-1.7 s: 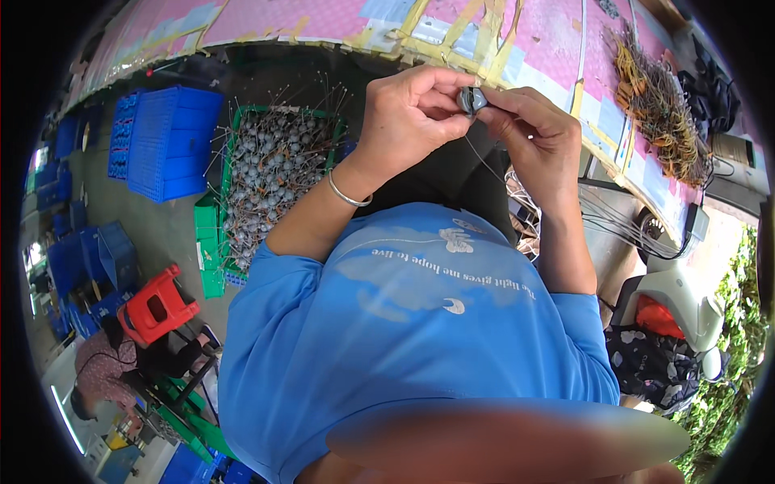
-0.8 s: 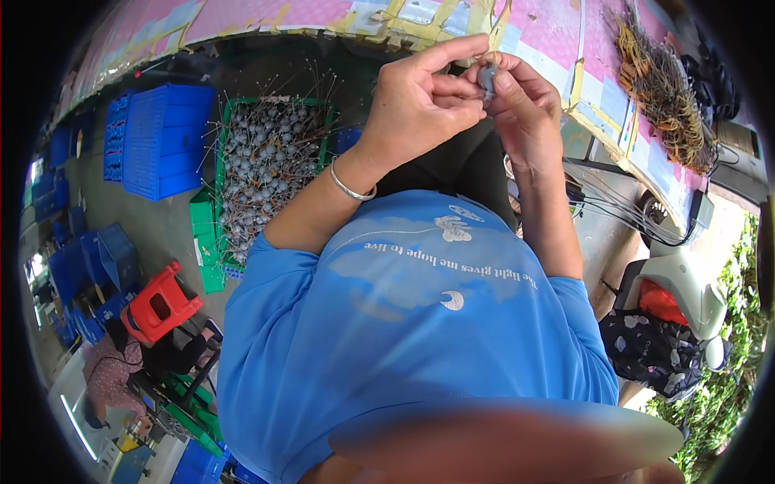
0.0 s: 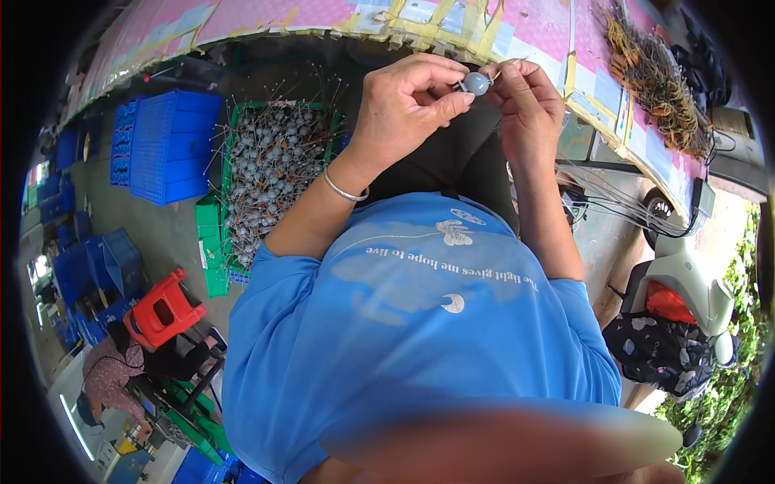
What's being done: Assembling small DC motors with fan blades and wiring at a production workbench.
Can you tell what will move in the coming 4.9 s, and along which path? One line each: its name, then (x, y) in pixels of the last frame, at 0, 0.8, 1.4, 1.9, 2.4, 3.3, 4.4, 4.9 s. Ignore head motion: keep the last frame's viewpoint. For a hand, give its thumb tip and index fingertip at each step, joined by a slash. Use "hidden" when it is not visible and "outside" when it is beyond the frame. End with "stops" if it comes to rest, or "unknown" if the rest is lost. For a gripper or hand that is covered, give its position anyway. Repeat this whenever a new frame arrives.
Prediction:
grey plastic ball with wire: (476, 83) (430, 106) hidden hidden hidden hidden hidden hidden
left hand: (469, 97)/(464, 81) (417, 116)/(423, 96) (238, 196)/(231, 186) (270, 169)/(261, 163) outside outside outside outside
right hand: (509, 71)/(504, 67) (477, 85)/(462, 79) (528, 66)/(528, 54) (637, 66)/(646, 58) (652, 79)/(656, 72) (651, 82)/(655, 76) (653, 99)/(657, 98) (630, 87)/(635, 87)

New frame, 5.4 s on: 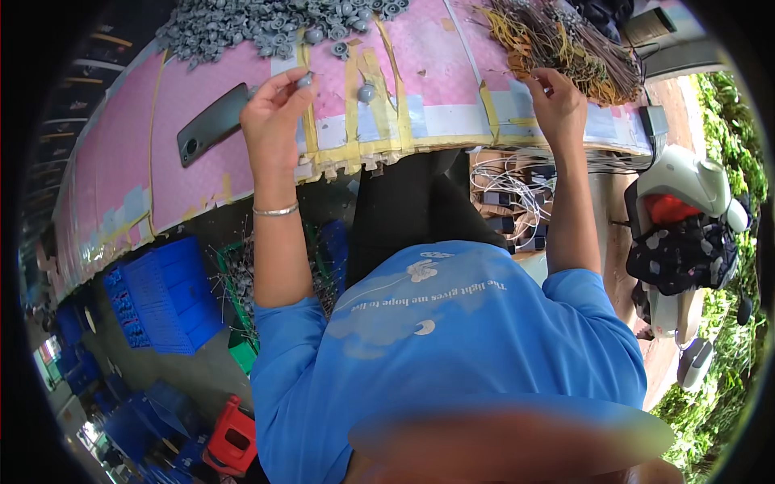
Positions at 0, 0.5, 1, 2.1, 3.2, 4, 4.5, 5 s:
grey plastic half shell: (304, 80) (334, 156) (431, 177) (438, 186) (378, 182) (397, 177) (406, 173) (418, 157)
grey plastic domed half shell: (366, 92) (366, 92) (366, 92) (366, 92) (362, 95) (404, 174) (414, 170) (422, 156)
thin wire with yellow string: hidden hidden (445, 137) (458, 224) (427, 178) hidden hidden hidden
left hand: (304, 85)/(306, 73) (339, 162)/(339, 133) (436, 184)/(436, 162) (430, 178)/(440, 159) (387, 198)/(377, 163) (405, 191)/(390, 161) (410, 184)/(407, 155) (431, 180)/(418, 142)
right hand: (530, 79)/(535, 72) (524, 66)/(527, 60) (459, 183)/(456, 171) (438, 153)/(418, 154) (375, 88)/(358, 80) (418, 182)/(408, 166) (427, 173)/(419, 160) (429, 151)/(410, 148)

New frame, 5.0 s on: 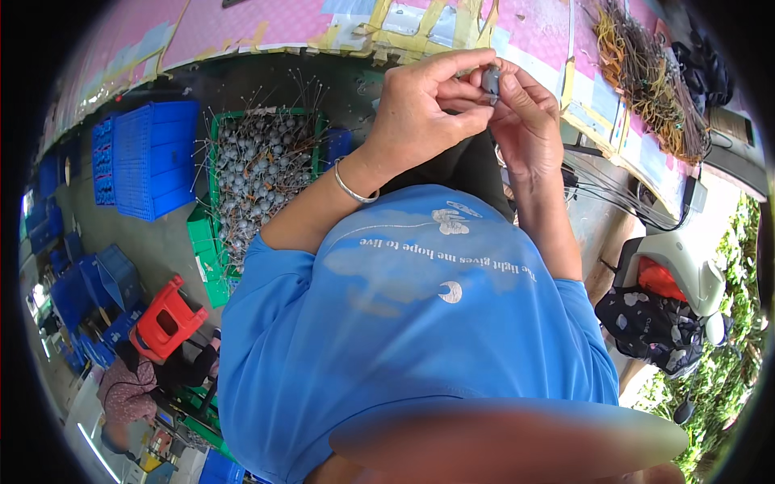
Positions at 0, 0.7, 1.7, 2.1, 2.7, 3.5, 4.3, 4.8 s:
grey plastic half shell: (487, 81) (467, 105) hidden hidden hidden hidden hidden hidden
grey plastic domed half shell: (493, 81) (471, 103) hidden hidden hidden hidden hidden hidden
grey plastic half shell: hidden hidden hidden hidden hidden outside (460, 7) (543, 24)
left hand: (487, 111)/(494, 67) (460, 118)/(459, 95) (204, 182)/(192, 173) outside outside outside (466, 3)/outside (490, 21)/(488, 15)
right hand: (503, 79)/(482, 68) (484, 115)/(479, 87) (435, 115)/(422, 104) (438, 137)/(426, 129) (598, 67)/(605, 59) (671, 91)/(666, 84) (532, 29)/(531, 15) (562, 33)/(558, 19)

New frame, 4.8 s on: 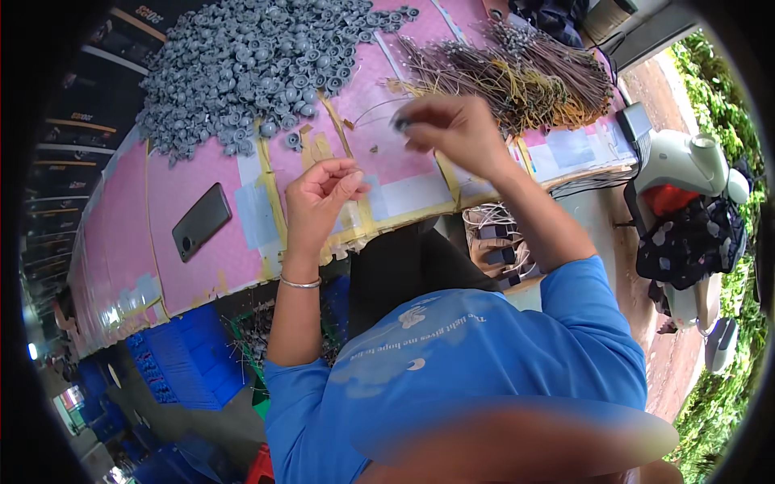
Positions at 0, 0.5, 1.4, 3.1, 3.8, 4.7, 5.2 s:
grey plastic half shell: (401, 123) (525, 4) hidden hidden hidden hidden hidden
grey plastic half shell: (292, 140) (292, 140) (295, 135) (379, 249) (380, 262) (377, 262) (348, 272)
thin wire with yellow string: (378, 106) (378, 106) (378, 106) (427, 196) (432, 288) (450, 284) (398, 257)
left hand: (356, 174)/(354, 164) (358, 174)/(358, 165) (299, 134)/(295, 123) (383, 260)/(374, 225) (366, 262)/(377, 239) (385, 278)/(368, 244) (361, 283)/(346, 253)
right hand: (412, 131)/(401, 118) outside (399, 122)/(405, 107) (401, 253)/(403, 250) (387, 238)/(374, 231) (369, 231)/(361, 238) (308, 135)/(307, 127)

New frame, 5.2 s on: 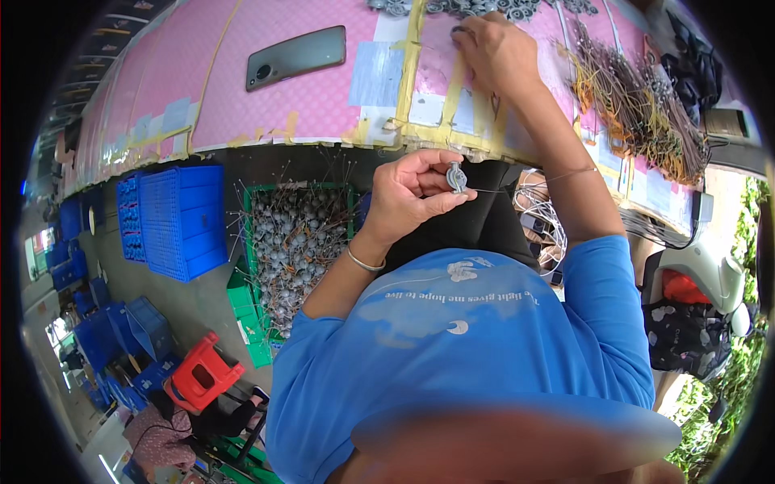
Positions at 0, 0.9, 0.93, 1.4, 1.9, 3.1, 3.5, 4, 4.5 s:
grey plastic half shell: (457, 178) (459, 166) (462, 168) (493, 165) (505, 162) (473, 180) (281, 234) hidden hidden
thin wire with yellow string: (509, 190) (510, 188) (510, 188) (510, 187) hidden (470, 220) hidden hidden hidden
grey plastic domed half shell: (459, 34) (470, 167) (474, 169) (500, 165) (510, 162) (476, 178) (285, 233) hidden hidden
left hand: (460, 196)/(458, 159) (465, 185)/(459, 149) (466, 187)/(461, 150) (486, 182)/(494, 149) (511, 192)/(507, 145) (466, 195)/(462, 174) (283, 245)/(269, 231) (373, 61)/(370, 44) (398, 25)/(396, 19)
right hand: (466, 38)/(466, 31) (485, 178)/(478, 159) (488, 181)/(480, 163) (513, 166)/(502, 150) (521, 159)/(501, 144) (501, 171)/(487, 159) (550, 146)/(547, 134) (601, 131)/(596, 134) (531, 185)/(530, 186)

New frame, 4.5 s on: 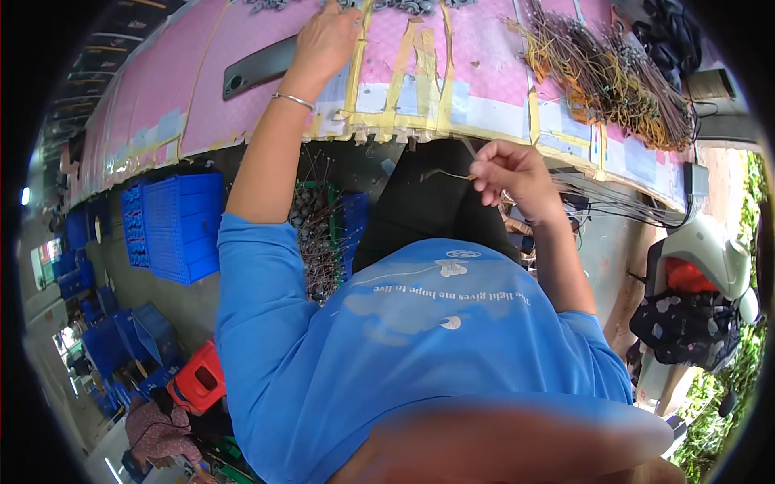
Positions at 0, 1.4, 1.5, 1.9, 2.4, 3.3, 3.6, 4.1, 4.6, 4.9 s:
thin wire with yellow string: (463, 174) (463, 199) (464, 186) (451, 172) (461, 212) hidden hidden hidden (455, 200) (466, 174)
grey plastic half shell: hidden (462, 165) (466, 178) (451, 164) (428, 156) (427, 150) (415, 146) (427, 164) (447, 149) (458, 153)
grey plastic domed half shell: hidden hidden hidden hidden hidden (463, 43) (427, 140) (435, 160) (453, 147) (464, 152)
left hand: (349, 28)/(348, 23) (449, 160)/(464, 149) (456, 168)/(468, 158) (441, 156)/(451, 151) (430, 173)/(430, 137) (432, 169)/(427, 135) (422, 164)/(412, 127) (434, 170)/(428, 149) (444, 166)/(448, 131) (457, 173)/(461, 133)
right hand: (485, 161)/(485, 163) (476, 146)/(464, 136) (476, 142)/(455, 140) (462, 132)/(449, 132) (457, 59)/(453, 51) (472, 48)/(465, 34) (442, 147)/(435, 126) (447, 167)/(440, 150) (467, 148)/(459, 136) (469, 151)/(451, 139)

